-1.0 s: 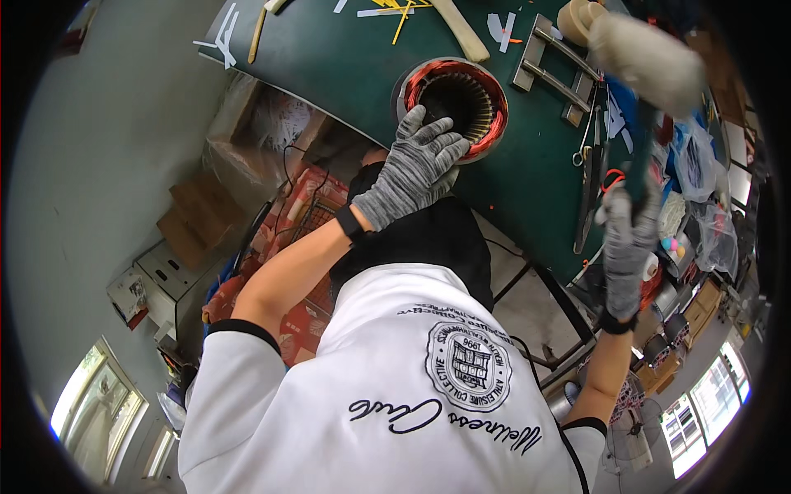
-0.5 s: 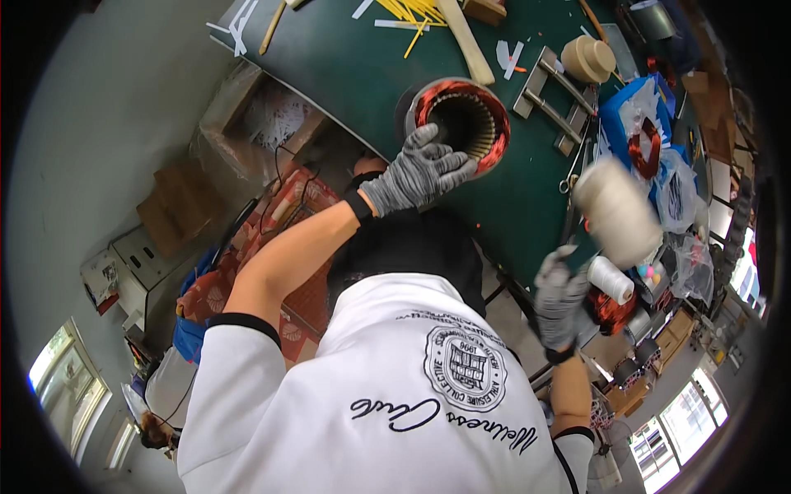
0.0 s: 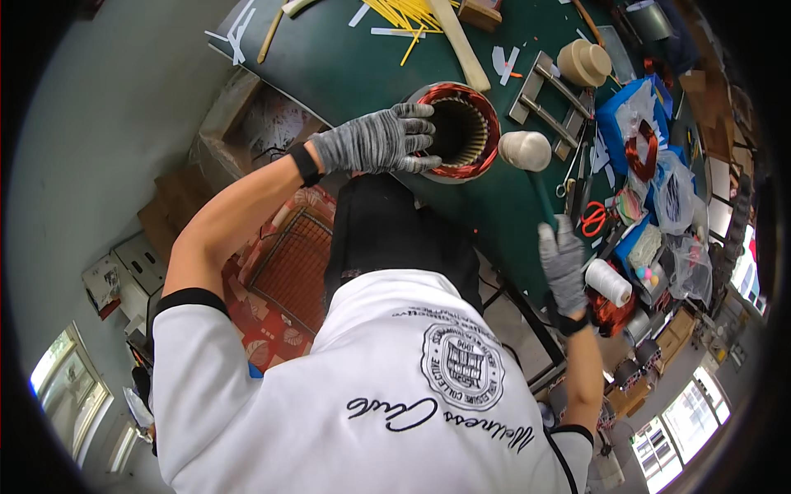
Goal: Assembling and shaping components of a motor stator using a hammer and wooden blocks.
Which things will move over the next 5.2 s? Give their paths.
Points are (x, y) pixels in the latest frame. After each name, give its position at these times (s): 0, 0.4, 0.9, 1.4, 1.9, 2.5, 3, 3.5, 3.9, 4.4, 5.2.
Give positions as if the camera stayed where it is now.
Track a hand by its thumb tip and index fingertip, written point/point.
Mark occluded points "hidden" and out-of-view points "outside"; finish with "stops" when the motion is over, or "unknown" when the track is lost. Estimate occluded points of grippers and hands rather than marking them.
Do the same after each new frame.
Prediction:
white-headed mallet with green handle: (528, 158) (531, 139) (521, 160) (613, 143) (545, 157) (530, 158) stops
round stepped wooden shaping block: (583, 63) (583, 63) (583, 63) (583, 63) (583, 63) (583, 63) (577, 56) (508, 29) (459, 76) (472, 99) (602, 42)
left hand: (415, 158)/(438, 157) (469, 167)/(468, 137) (437, 168)/(454, 148) (471, 169)/(494, 139) (439, 172)/(468, 167) (425, 146)/(422, 96) (350, 145)/(359, 123) (362, 145)/(373, 132) (371, 138)/(383, 125) (396, 131)/(408, 117) (362, 138)/(375, 120)
right hand: (542, 227)/(551, 217) (548, 212)/(555, 199) (541, 225)/(544, 213) (585, 200)/(580, 188) (538, 217)/(533, 223) (541, 187)/(553, 178) (578, 61)/(598, 50) (554, 164)/(591, 118) (477, 175)/(497, 124) (450, 166)/(475, 117) (579, 64)/(605, 54)

